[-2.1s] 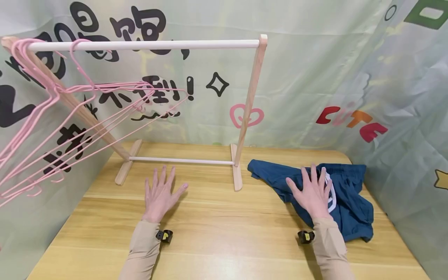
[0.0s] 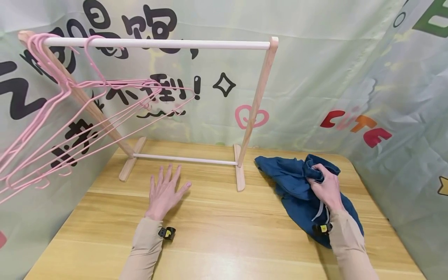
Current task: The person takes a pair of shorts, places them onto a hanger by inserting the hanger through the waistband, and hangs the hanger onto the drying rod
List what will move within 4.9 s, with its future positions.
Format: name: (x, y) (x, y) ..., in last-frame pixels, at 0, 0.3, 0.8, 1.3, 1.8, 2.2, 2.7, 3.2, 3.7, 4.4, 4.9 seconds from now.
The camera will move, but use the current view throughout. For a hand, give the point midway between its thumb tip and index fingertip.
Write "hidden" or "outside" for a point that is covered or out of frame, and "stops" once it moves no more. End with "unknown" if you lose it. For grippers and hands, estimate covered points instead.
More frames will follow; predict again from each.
dark blue drawstring shorts: (308, 196) (289, 191) (252, 213) (250, 220) (250, 220) (251, 221) (250, 222) (251, 222) (248, 219) (243, 175) (240, 161)
right hand: (314, 174) (301, 173) (253, 199) (240, 199) (250, 200) (253, 204) (257, 196) (258, 188) (278, 187) (303, 140) (302, 144)

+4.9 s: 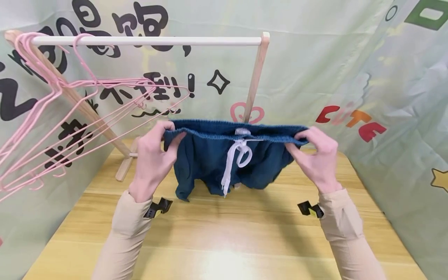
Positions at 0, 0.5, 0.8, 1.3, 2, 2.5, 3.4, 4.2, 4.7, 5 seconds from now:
dark blue drawstring shorts: (232, 158) (229, 192) (230, 198) (230, 199) (230, 200) (230, 199) stops
left hand: (182, 134) (192, 180) (190, 185) (196, 188) (196, 186) (192, 190) (194, 187) (141, 138) (90, 127) (84, 125)
right hand: (296, 141) (277, 187) (279, 189) (285, 186) (279, 189) (276, 187) (272, 189) stops

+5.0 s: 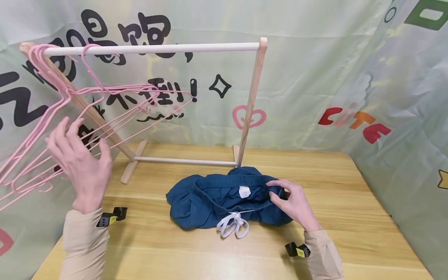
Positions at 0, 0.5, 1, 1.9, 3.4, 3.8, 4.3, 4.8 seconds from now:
pink wire hanger: (106, 116) (106, 116) (113, 118) (115, 114) (187, 165) (189, 167) (190, 171) (199, 175)
left hand: (91, 129) (82, 126) (82, 125) (82, 122) (155, 159) (156, 161) (158, 164) (167, 167)
right hand: (273, 189) (272, 190) (272, 190) (272, 190) (276, 182) (280, 180) stops

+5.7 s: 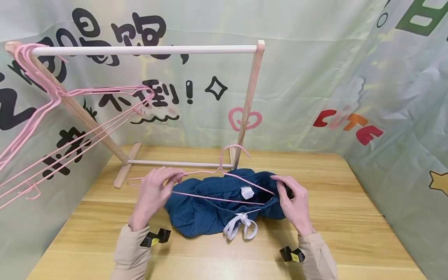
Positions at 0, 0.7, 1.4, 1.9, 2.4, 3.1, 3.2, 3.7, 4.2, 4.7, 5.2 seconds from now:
dark blue drawstring shorts: (227, 205) (229, 206) (229, 206) (232, 207) (234, 208) (237, 209) (236, 209) (239, 211) (239, 211) (242, 212) (244, 212)
pink wire hanger: (217, 184) (230, 187) (232, 190) (244, 193) (248, 195) (252, 196) (252, 196) (247, 197) (247, 197) (251, 199) (260, 194)
left hand: (186, 176) (200, 181) (200, 182) (213, 186) (218, 189) (222, 190) (221, 189) (217, 188) (215, 187) (220, 190) (227, 193)
right hand: (279, 180) (279, 180) (280, 180) (277, 180) (276, 181) (271, 182) (268, 183) (271, 192) (264, 189) (265, 191) (273, 187)

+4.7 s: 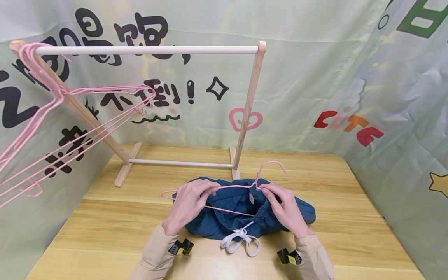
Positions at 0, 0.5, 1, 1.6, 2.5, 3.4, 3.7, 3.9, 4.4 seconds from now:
pink wire hanger: (251, 199) (261, 194) (267, 192) (269, 191) (271, 191) (275, 191) (274, 192) stops
left hand: (221, 189) (228, 192) (241, 216) (230, 219) (208, 207) (198, 178) (180, 167) (172, 170) (178, 181)
right hand: (265, 191) (274, 187) (283, 182) (285, 182) (286, 182) (293, 181) stops

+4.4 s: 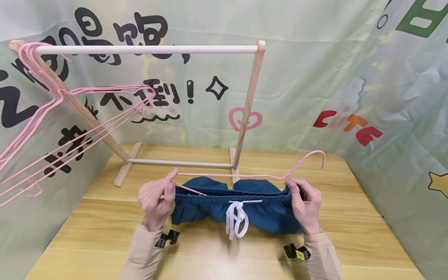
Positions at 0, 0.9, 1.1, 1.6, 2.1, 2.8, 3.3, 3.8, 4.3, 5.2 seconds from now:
dark blue drawstring shorts: (237, 208) (235, 208) (238, 209) (242, 211) (246, 212) (245, 214) (244, 218) (246, 219) (234, 201) (221, 196)
pink wire hanger: (273, 194) (273, 198) (276, 199) (281, 200) (280, 202) (265, 204) (260, 205) (257, 206) (236, 185) (210, 176)
left hand: (177, 180) (181, 184) (184, 190) (182, 195) (192, 197) (206, 186) (226, 195) (228, 203) (203, 181) (171, 168)
right hand: (292, 183) (290, 186) (294, 186) (302, 185) (299, 189) (278, 192) (273, 193) (269, 193) (293, 178) (311, 182)

